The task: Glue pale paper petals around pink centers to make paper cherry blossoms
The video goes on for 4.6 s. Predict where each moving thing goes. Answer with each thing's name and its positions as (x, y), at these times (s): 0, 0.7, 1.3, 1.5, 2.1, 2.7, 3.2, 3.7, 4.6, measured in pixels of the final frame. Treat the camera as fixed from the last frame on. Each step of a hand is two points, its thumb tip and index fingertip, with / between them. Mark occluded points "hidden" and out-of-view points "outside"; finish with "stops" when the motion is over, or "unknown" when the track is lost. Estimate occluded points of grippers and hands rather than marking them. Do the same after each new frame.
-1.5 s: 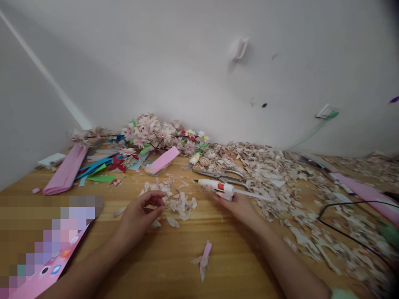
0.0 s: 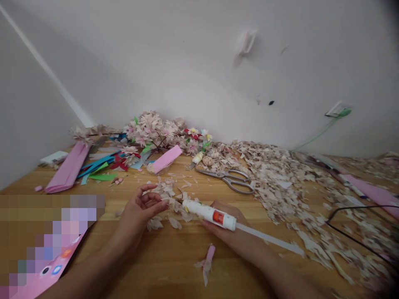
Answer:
white hot glue gun: (211, 214) (212, 216) (212, 216) (213, 215) (222, 190) stops
pink paper flower center with pale petals: (208, 262) (208, 262) (208, 262) (208, 262) (208, 262) (208, 262) (199, 247) (200, 238) (201, 242)
pale paper petal: (166, 200) (167, 201) (168, 201) (168, 201) (169, 203) (170, 203) (174, 210) (190, 229) hidden
left hand: (170, 200)/(157, 186) (170, 201)/(158, 189) (170, 201)/(158, 190) (170, 201)/(158, 190) (171, 204)/(161, 188) (172, 206)/(163, 185) (173, 211)/(165, 188) (179, 235)/(183, 212) (190, 254)/(204, 244)
right hand: (202, 219)/(212, 224) (206, 221)/(214, 227) (206, 220)/(215, 229) (207, 219)/(216, 227) (215, 198)/(215, 194) (228, 259)/(214, 250) (205, 244)/(202, 245) (202, 227)/(202, 235) (202, 228)/(200, 236)

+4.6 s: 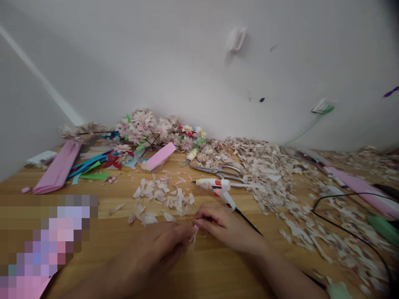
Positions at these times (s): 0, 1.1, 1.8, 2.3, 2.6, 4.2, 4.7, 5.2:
pink paper flower center with pale petals: (194, 233) (183, 229) (182, 229) (183, 228) (181, 237) stops
left hand: (184, 246)/(197, 235) (183, 226)/(181, 203) (184, 226)/(182, 206) (184, 225)/(180, 206) (175, 217)/(173, 200) (137, 217)/(158, 209) (144, 220)/(157, 209) (146, 221)/(164, 214)
right hand: (195, 221)/(194, 229) (191, 222)/(187, 226) (189, 223)/(184, 228) (190, 223)/(182, 227) (187, 225)/(184, 231) unknown

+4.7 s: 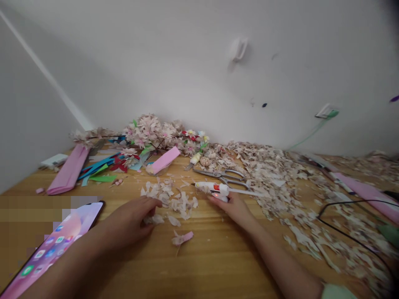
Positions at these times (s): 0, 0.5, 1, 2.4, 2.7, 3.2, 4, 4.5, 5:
white hot glue gun: (214, 189) (214, 188) (213, 188) (213, 189) (212, 190) (213, 189) (208, 214) stops
left hand: (150, 222)/(162, 211) (152, 222)/(169, 216) (150, 218)/(169, 205) (161, 214)/(170, 212) (157, 215)/(170, 209) (161, 211)/(169, 206) (173, 205)/(166, 195) stops
right hand: (210, 196)/(211, 195) (209, 197)/(209, 192) (209, 197)/(209, 191) (209, 198)/(208, 192) (208, 199)/(208, 192) (208, 199)/(208, 192) (202, 221)/(206, 221) (202, 220)/(209, 222) (201, 222)/(210, 224)

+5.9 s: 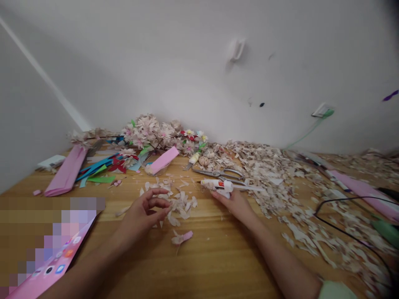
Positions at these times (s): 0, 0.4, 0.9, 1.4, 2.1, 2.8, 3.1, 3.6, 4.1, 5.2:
pink paper flower center with pale petals: (181, 238) (181, 238) (187, 235) (189, 233) (192, 235) (189, 236) (188, 235) stops
pale paper petal: (171, 205) (171, 204) (170, 204) (181, 223) hidden hidden hidden hidden hidden hidden
left hand: (172, 207)/(167, 193) (171, 205)/(166, 192) (169, 203)/(164, 190) (172, 228)/(186, 214) (177, 237)/(198, 224) (179, 238)/(191, 214) (184, 230)/(185, 207) (182, 234)/(188, 212) (178, 235)/(188, 212) (177, 238)/(188, 210)
right hand: (212, 192)/(215, 192) (202, 239)/(201, 232) (192, 233)/(189, 234) (199, 226)/(192, 232) (199, 227)/(193, 234) (199, 229)/(191, 232) (198, 229)/(192, 232) (197, 229)/(190, 232) stops

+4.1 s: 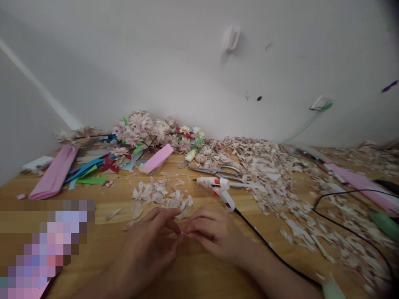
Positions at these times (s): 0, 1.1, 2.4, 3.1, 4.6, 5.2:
pink paper flower center with pale petals: (182, 235) (179, 236) (181, 228) (179, 229) (184, 230) (222, 232)
left hand: (171, 237)/(181, 213) (170, 241)/(181, 211) (170, 228)/(170, 197) (172, 214)/(167, 198) (149, 190)/(153, 188) (156, 210)/(159, 188)
right hand: (189, 232)/(184, 235) (188, 232)/(183, 235) (185, 222)/(185, 223) (186, 219)/(186, 217) (184, 226)/(187, 223) (207, 223)/(215, 229)

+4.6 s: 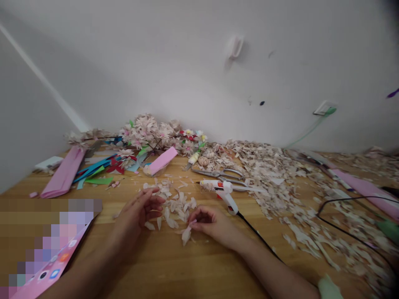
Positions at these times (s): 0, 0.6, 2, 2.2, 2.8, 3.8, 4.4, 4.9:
white hot glue gun: (218, 185) (218, 185) hidden (217, 186) (211, 205) (205, 212) stops
pink paper flower center with pale petals: (188, 231) (225, 234) stops
pale paper petal: hidden hidden (177, 223) (176, 220) (169, 207) stops
left hand: (154, 191)/(158, 189) (161, 211)/(164, 189) (168, 228)/(182, 215) (168, 227)/(181, 215) (171, 208)/(164, 194) stops
right hand: (188, 227)/(191, 224) (211, 225)/(219, 231) unknown

